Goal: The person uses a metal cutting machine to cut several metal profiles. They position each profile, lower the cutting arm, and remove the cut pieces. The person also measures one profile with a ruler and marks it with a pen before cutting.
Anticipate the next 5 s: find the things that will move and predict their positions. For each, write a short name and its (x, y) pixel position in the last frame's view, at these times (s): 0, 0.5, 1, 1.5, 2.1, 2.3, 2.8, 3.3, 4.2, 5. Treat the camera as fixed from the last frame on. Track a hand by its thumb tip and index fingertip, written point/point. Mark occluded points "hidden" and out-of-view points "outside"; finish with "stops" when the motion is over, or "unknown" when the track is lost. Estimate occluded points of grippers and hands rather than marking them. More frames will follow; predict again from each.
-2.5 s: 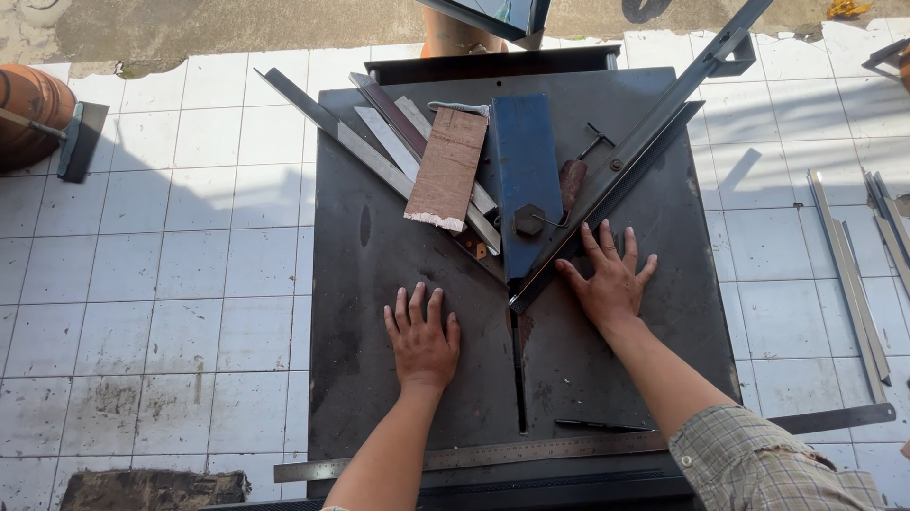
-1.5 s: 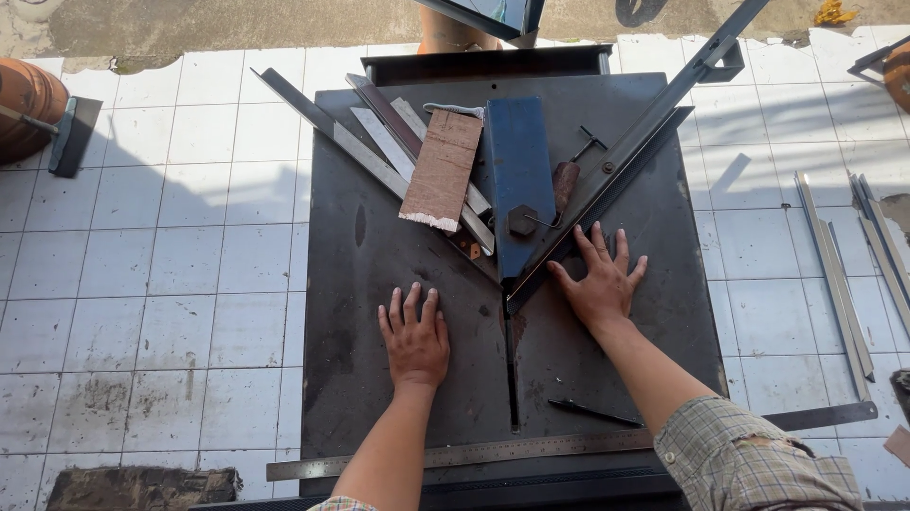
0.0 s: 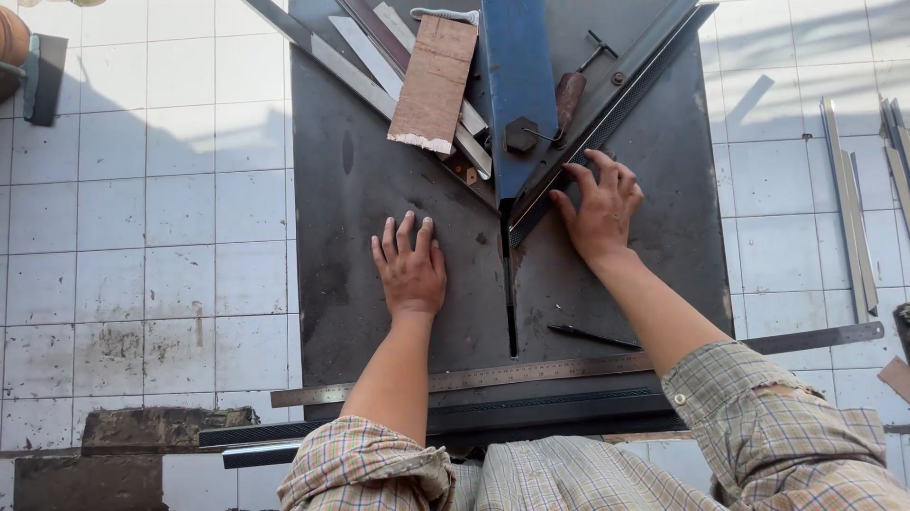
long black metal profile: (614, 122) (610, 143) (611, 141) (612, 115) (607, 119) (606, 118) (602, 70) (606, 105) (603, 73) (607, 110)
dark sliding cutting machine table: (506, 196) (506, 196) (506, 196) (506, 196) (509, 194) (507, 194) (503, 144) (505, 180) (504, 146) (505, 184)
left hand: (434, 244)/(431, 224) (434, 240)/(430, 220) (434, 240)/(428, 220) (435, 237)/(431, 216) (434, 237)/(430, 217) (436, 238)/(430, 218) (429, 189)/(425, 170) (434, 225)/(430, 205) (433, 194)/(429, 175) (433, 228)/(429, 208)
right hand: (556, 194)/(571, 166) (563, 226)/(551, 219) (559, 222)/(549, 214) (555, 179)/(575, 143) (550, 186)/(570, 147) (549, 186)/(569, 148) (543, 137)/(564, 100) (548, 171)/(571, 135) (544, 141)/(567, 103) (551, 183)/(556, 156)

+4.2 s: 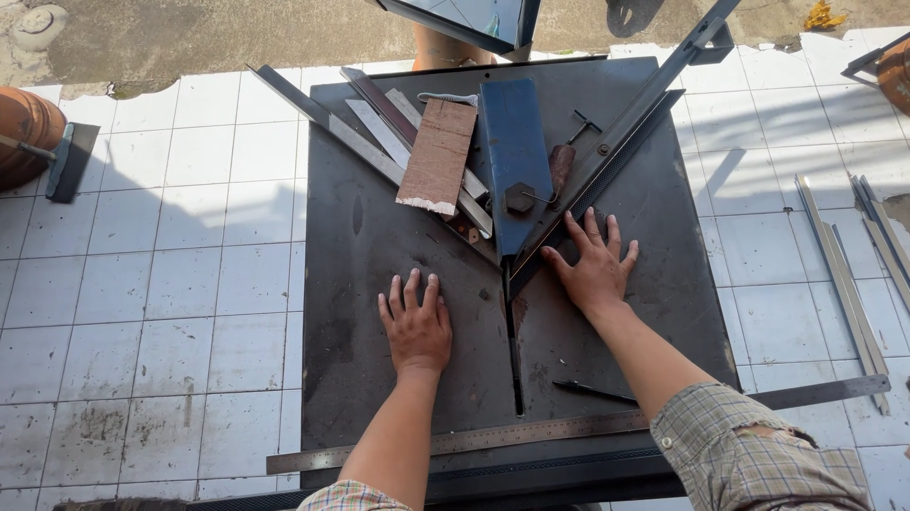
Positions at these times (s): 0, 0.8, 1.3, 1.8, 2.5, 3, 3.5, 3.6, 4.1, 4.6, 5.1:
long black metal profile: (597, 192) (604, 225) (607, 241) (603, 235) (605, 221) (601, 225) (602, 223) (602, 223) (598, 196) (596, 192) (600, 219)
dark sliding cutting machine table: (508, 254) (510, 290) (510, 290) (510, 290) (510, 290) (510, 290) (512, 289) (512, 289) (507, 260) (506, 258) (509, 287)
left hand: (440, 300)/(436, 281) (440, 334)/(436, 313) stops
right hand: (546, 250)/(566, 215) (554, 289)/(558, 266) (552, 309)/(543, 305) (551, 314)/(543, 306) (559, 279)/(571, 246) (551, 286)/(565, 251) (552, 285)/(567, 249) (551, 285)/(567, 248) (547, 256)/(564, 223) (545, 254)/(562, 222) (548, 282)/(566, 247)

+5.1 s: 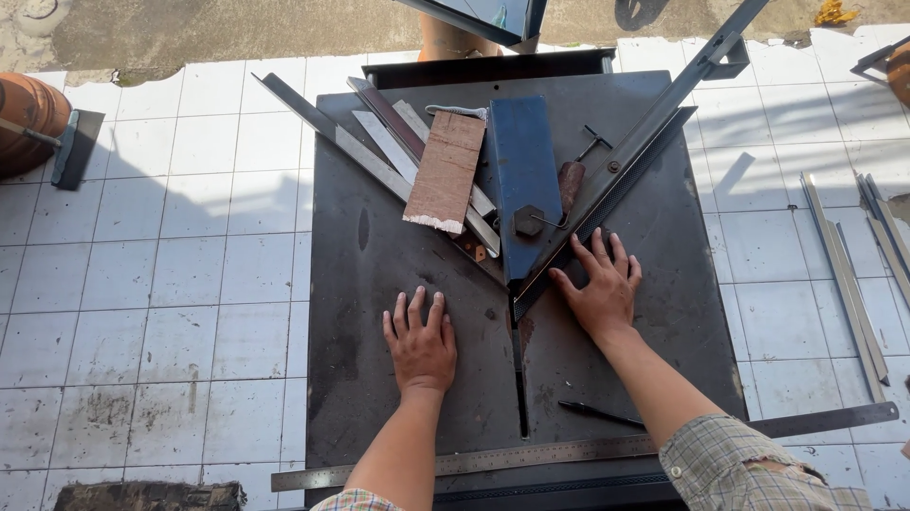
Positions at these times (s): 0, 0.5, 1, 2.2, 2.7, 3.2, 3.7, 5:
long black metal profile: (606, 210) (604, 195) (601, 180) (603, 217) (613, 197) (606, 202) (604, 203) (603, 196)
dark sliding cutting machine table: (515, 277) (513, 259) (510, 242) (514, 268) (514, 268) (514, 268) (512, 267) (510, 258)
left hand: (445, 318)/(441, 298) (446, 301)/(441, 281) (444, 285)/(439, 266) (445, 309)/(439, 289) (446, 308)/(441, 289) (446, 309)/(441, 291) (445, 308)/(439, 289) (442, 301)/(436, 281)
right hand: (554, 272)/(572, 238) (554, 254)/(571, 222) (549, 239)/(566, 208) (547, 294)/(538, 285) (567, 254)/(579, 226) (555, 263)/(568, 233) (552, 262)/(567, 232) (550, 254)/(565, 224)

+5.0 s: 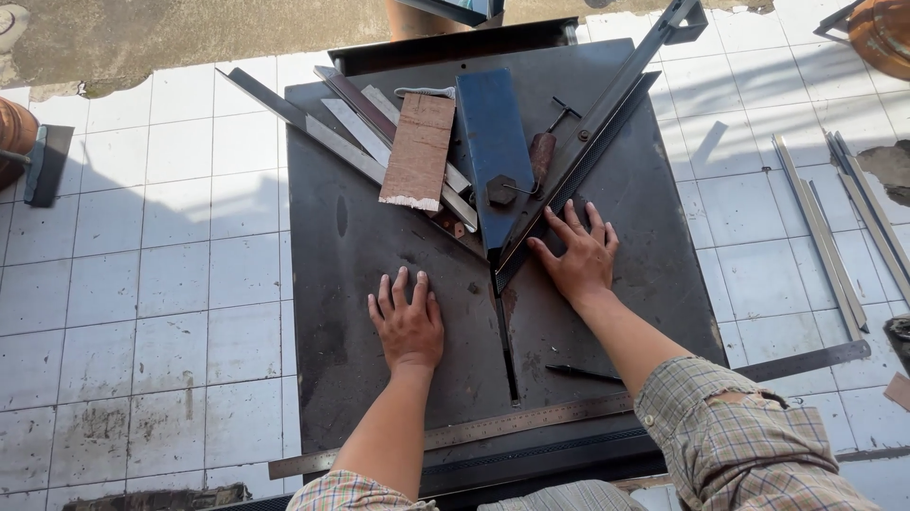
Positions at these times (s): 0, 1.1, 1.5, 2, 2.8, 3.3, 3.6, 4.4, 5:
long black metal profile: (580, 180) (574, 179) (576, 182) (577, 180) (571, 161) (574, 176) (574, 175) (571, 143) (573, 173)
dark sliding cutting machine table: (495, 248) (493, 251) (493, 250) (493, 249) (489, 224) (491, 244) (490, 242) (486, 207) (489, 242)
left hand: (431, 297)/(424, 278) (428, 295)/(421, 276) (430, 296)/(422, 279) (430, 296)/(423, 277) (429, 272)/(421, 254) (428, 291)/(422, 274) (428, 291)/(421, 273) (428, 257)/(419, 239) (427, 290)/(421, 271)
right hand: (533, 241)/(546, 211) (532, 240)/(543, 209) (532, 241)/(545, 209) (533, 241)/(546, 210) (528, 218)/(542, 190) (533, 236)/(545, 206) (532, 235)/(544, 205) (527, 202)/(539, 174) (529, 233)/(543, 204)

